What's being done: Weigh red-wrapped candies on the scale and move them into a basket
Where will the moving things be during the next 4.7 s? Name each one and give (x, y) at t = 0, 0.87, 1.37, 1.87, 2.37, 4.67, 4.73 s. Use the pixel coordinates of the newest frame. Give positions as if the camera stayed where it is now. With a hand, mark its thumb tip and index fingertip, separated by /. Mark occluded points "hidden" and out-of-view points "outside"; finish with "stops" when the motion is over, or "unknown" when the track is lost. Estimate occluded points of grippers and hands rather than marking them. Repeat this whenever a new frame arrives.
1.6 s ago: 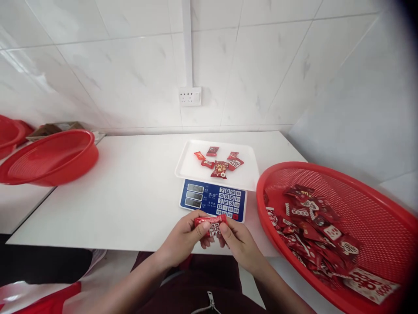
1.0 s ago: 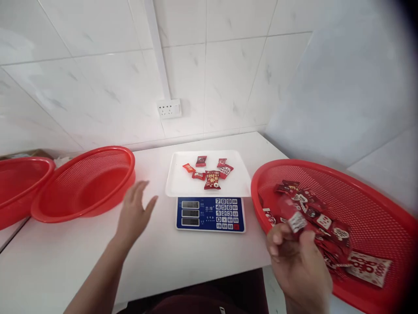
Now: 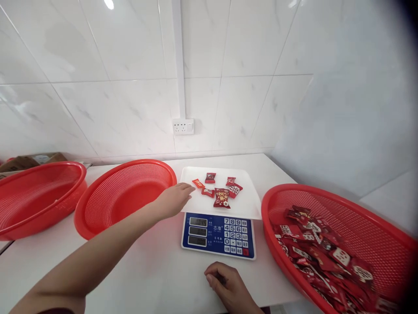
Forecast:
small orange candy: (198, 184) (163, 180) (141, 201) stops
small red candy with white strip: (208, 193) (208, 193) (209, 194) (203, 199) (207, 241) (152, 204) (152, 204)
dark red candy with gray picture: (210, 178) (210, 178) (210, 178) (210, 178) (210, 178) (218, 199) (220, 215)
left hand: (189, 196)/(194, 191) (165, 178)/(166, 177) (211, 197)/(213, 191) (200, 194)/(202, 192) (207, 234)/(210, 223) (219, 210)/(222, 189) (219, 226)/(224, 201)

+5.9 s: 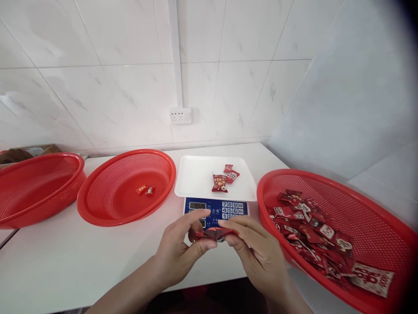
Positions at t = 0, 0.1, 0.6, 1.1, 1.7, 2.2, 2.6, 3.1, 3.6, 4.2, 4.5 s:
dark red candy with gray picture: (212, 234) (209, 235) (221, 242) (175, 214) (142, 193) stops
large dark red candy with yellow lettering: (219, 183) (219, 183) (219, 183) (219, 183) (219, 177) (217, 217) (215, 229) (209, 226) (176, 208) (153, 195) (153, 195)
left hand: (213, 240)/(210, 212) (212, 249)/(208, 207) (221, 254)/(220, 220) (162, 188)/(154, 177) (223, 187)/(225, 189) (222, 229)/(213, 212) (213, 228)/(210, 222) (204, 224)/(202, 215) (153, 184)/(148, 178) (186, 196)/(191, 186) (190, 204)/(198, 196)
right hand: (228, 234)/(216, 223) (230, 236)/(217, 225) (233, 237)/(225, 243) (215, 244)/(209, 245) (211, 263)/(202, 261) (248, 234)/(228, 225) (228, 216)/(219, 235) (218, 214)/(214, 231) (225, 183)/(224, 177) (223, 179)/(225, 172) (229, 180)/(224, 182)

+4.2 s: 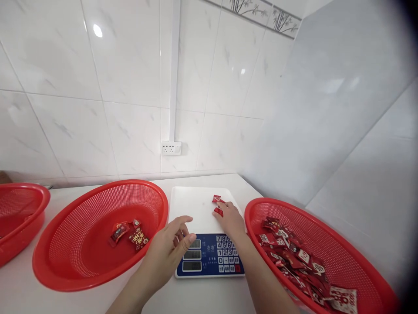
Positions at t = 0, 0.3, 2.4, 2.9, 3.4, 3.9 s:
red candy with bold characters on white: (219, 210) (221, 209) hidden hidden hidden (116, 257)
left hand: (193, 232)/(194, 221) (200, 242)/(204, 231) unknown
right hand: (216, 211)/(217, 204) (221, 212)/(217, 214) (309, 291)/(284, 251) (293, 231)/(289, 222) (290, 225)/(291, 212) (236, 218)/(230, 210)

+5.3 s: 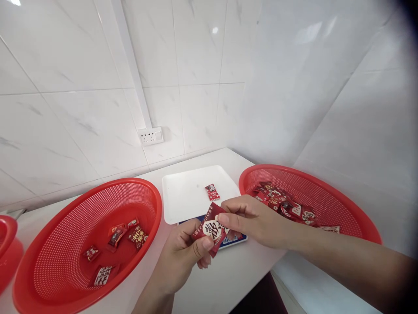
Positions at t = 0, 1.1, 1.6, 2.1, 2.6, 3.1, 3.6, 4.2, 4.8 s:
dark red candy with white calligraphy circle: (212, 229) (195, 193) stops
red candy with white rectangular label: hidden hidden hidden hidden (236, 211) (224, 196) (216, 195) stops
dark red candy with white emblem: hidden hidden hidden hidden (226, 220) (173, 199) (205, 216) (211, 220) (202, 201)
left hand: (211, 236)/(208, 247) (191, 217)/(190, 230) unknown

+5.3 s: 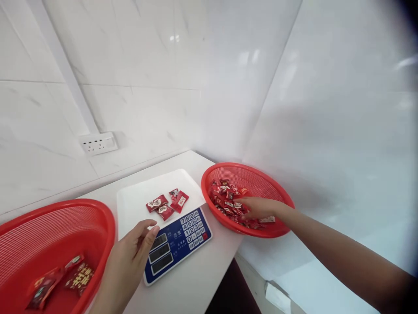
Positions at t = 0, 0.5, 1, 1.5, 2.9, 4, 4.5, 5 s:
left hand: (157, 227)/(156, 229) (164, 229)/(160, 227) (165, 230)/(163, 227) (166, 229)/(162, 226) (143, 222)/(140, 208) unknown
right hand: (244, 219)/(232, 200) (246, 212)/(236, 203) (244, 219)/(232, 213) (241, 214)/(234, 206) (176, 236)/(176, 217) (257, 219)/(243, 208) (221, 204)/(214, 195) (218, 180)/(215, 178)

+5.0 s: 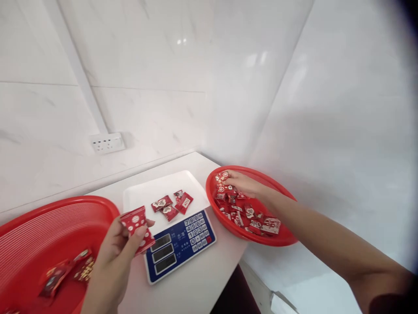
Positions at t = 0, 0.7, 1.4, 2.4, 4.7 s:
red polka-dot candy: (138, 228) (129, 232) (129, 234) (133, 231) hidden
red candy with flower pattern: (222, 180) (170, 195) stops
left hand: (145, 224)/(141, 216) (137, 226)/(137, 218) (134, 229)/(136, 221) (140, 224)/(138, 216) unknown
right hand: (222, 183)/(219, 180) (194, 203)/(185, 196) (205, 190)/(200, 176) (248, 201)/(247, 206) unknown

